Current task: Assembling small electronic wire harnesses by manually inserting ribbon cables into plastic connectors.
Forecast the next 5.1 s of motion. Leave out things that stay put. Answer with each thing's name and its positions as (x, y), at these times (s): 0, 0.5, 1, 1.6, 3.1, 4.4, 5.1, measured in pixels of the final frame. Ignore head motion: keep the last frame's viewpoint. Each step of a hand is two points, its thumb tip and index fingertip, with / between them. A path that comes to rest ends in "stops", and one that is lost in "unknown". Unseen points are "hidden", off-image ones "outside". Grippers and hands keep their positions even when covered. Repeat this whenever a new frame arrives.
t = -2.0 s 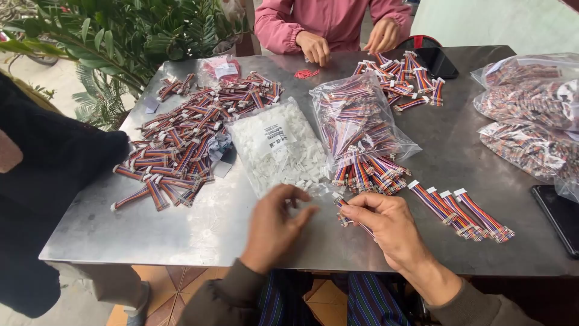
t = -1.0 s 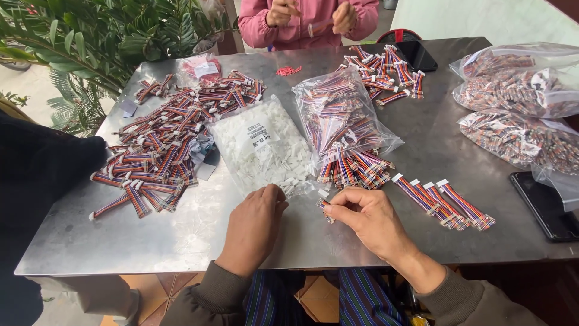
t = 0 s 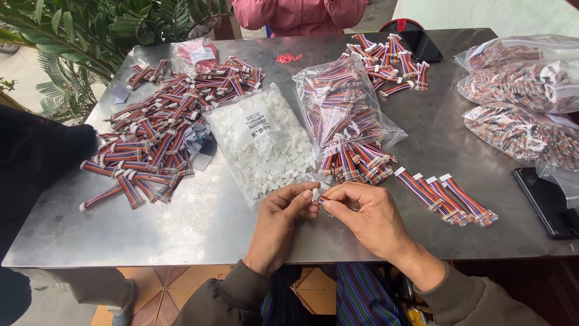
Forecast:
multicolored ribbon cable: (333, 205) (334, 205) (336, 207) (347, 216) (339, 210) stops
white plastic connector: (315, 194) (317, 196) (319, 199) (321, 203) stops
left hand: (311, 193)/(318, 186) (313, 194)/(322, 187) (315, 197)/(323, 190) (317, 200)/(324, 193) stops
right hand: (325, 202)/(325, 211) (326, 204)/(325, 212) (325, 203)/(328, 215) (328, 206)/(330, 216) (327, 208)/(331, 213) (325, 209)/(327, 216) (325, 215)/(329, 216)

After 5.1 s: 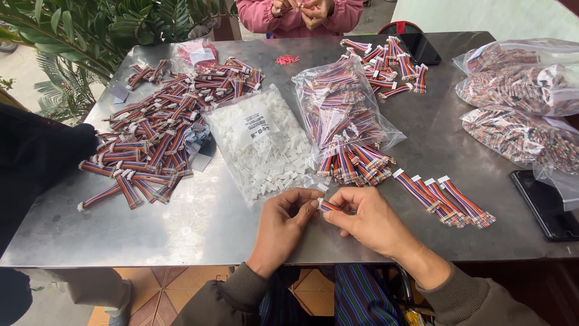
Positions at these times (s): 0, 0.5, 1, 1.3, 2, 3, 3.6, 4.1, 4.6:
multicolored ribbon cable: (335, 209) (332, 207) (332, 208) (334, 208) (333, 208) (331, 205) (431, 181) (443, 187) (443, 187)
white plastic connector: (320, 204) (319, 203) (319, 203) (320, 203) (321, 202) (319, 198) (414, 160) (424, 165) (424, 165)
left hand: (317, 202)/(322, 194) (316, 202)/(320, 195) (317, 202)/(322, 194) (315, 203)/(323, 197) (318, 198)/(320, 210) (315, 196)/(318, 210) (316, 201)/(320, 205) (324, 218)/(323, 219) (343, 217)/(331, 206)
right hand: (324, 216)/(327, 216) (326, 211)/(326, 215) (322, 211)/(325, 214) (323, 208)/(327, 214) (323, 204)/(322, 209) (317, 208)/(317, 211) (418, 167)/(421, 172) (354, 199)/(376, 219) (339, 199)/(342, 209)

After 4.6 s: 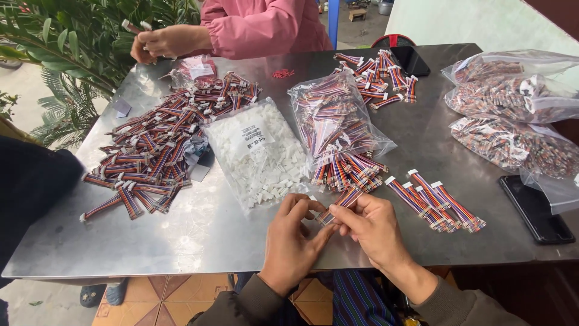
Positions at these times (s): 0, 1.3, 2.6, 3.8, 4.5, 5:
multicolored ribbon cable: (340, 205) (336, 212) (329, 216) (337, 208) (336, 214) (342, 218)
white plastic connector: (313, 199) (313, 199) (313, 201) (314, 201) (319, 208) (325, 211)
left hand: (337, 224)/(324, 214) (334, 227)/(333, 239) (318, 208)/(312, 221) (312, 200)/(314, 201) (318, 205)/(320, 200) (321, 211)/(326, 204)
right hand: (332, 207)/(336, 216) (329, 210)/(342, 221) (322, 216)/(322, 225) (332, 205)/(327, 211) (330, 210)/(331, 220) (330, 213)/(336, 224)

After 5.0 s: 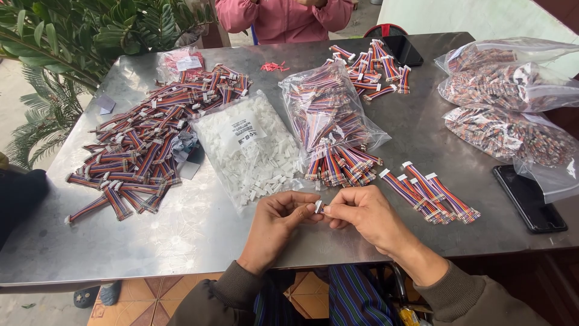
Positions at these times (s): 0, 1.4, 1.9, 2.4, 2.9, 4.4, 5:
multicolored ribbon cable: (337, 213) (331, 207) (329, 210) (329, 208) (323, 205) (424, 178) (424, 178)
white plastic connector: (318, 206) (314, 200) (314, 203) (314, 201) (310, 197) (398, 169) (398, 169)
multicolored ribbon cable: hidden hidden hidden hidden hidden (327, 193) (334, 210)
left hand: (315, 206)/(319, 198) (309, 195)/(312, 190) (313, 199)/(316, 212) (310, 196)/(313, 210) (306, 194)/(310, 207) (325, 207)/(331, 214) (334, 226)/(335, 235)
right hand: (324, 207)/(330, 218) (322, 206)/(321, 211) (319, 205)/(320, 213) (317, 209)/(319, 214) (310, 205)/(312, 213) (322, 205)/(322, 207) (327, 201)/(330, 207)

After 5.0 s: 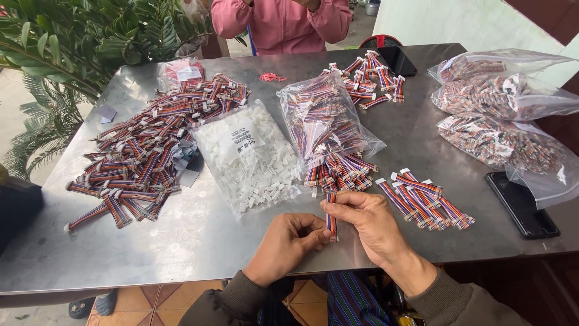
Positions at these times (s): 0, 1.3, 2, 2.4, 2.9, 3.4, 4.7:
multicolored ribbon cable: (331, 216) (323, 211) (342, 211) (341, 211) (327, 207) (328, 209) (332, 215)
white plastic connector: hidden hidden (320, 227) (314, 217) (306, 204) (309, 201) (314, 208)
left hand: (331, 231)/(333, 240) (322, 212)/(311, 207) (289, 215)/(296, 199) (322, 221)/(316, 220) (311, 206)/(310, 206) (305, 201)/(311, 193) (309, 210)/(318, 199)
right hand: (324, 206)/(328, 212) (318, 211)/(313, 216) (327, 199)/(327, 203) (329, 200)/(327, 206) (321, 205)/(318, 210) (319, 208)/(315, 212) (322, 210)/(326, 223)

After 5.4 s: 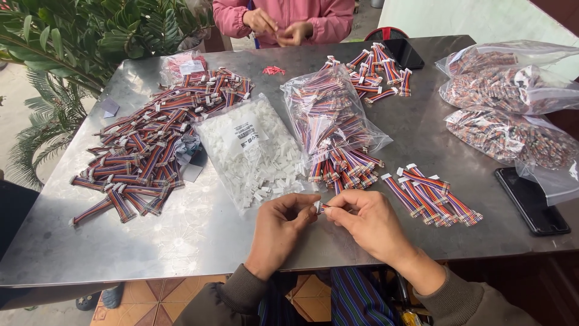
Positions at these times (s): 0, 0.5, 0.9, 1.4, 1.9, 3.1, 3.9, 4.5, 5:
multicolored ribbon cable: (335, 211) (336, 212) (335, 211) (333, 212) (329, 211) (332, 212) (411, 203) (424, 214) (424, 214)
white plastic connector: (318, 207) (319, 207) (319, 208) (318, 210) (316, 205) (320, 204) (391, 188) (396, 190) (399, 192)
multicolored ribbon cable: (337, 185) (337, 185) (337, 185) (337, 185) (337, 185) (337, 185) (337, 185) (350, 187) (336, 194)
left hand: (316, 209)/(320, 200) (316, 210)/(322, 199) (317, 209)/(321, 200) (317, 208)/(323, 202) (314, 199)/(315, 212) (315, 200)/(315, 216) (313, 202)/(313, 221) (327, 208)/(323, 224) (330, 215)/(329, 218)
right hand: (327, 210)/(326, 218) (328, 207)/(334, 222) (325, 210)/(328, 223) (326, 210)/(326, 218) (321, 211)/(324, 220) (319, 214)/(321, 220) (386, 191)/(398, 194) (342, 193)/(360, 203) (324, 208)/(327, 214)

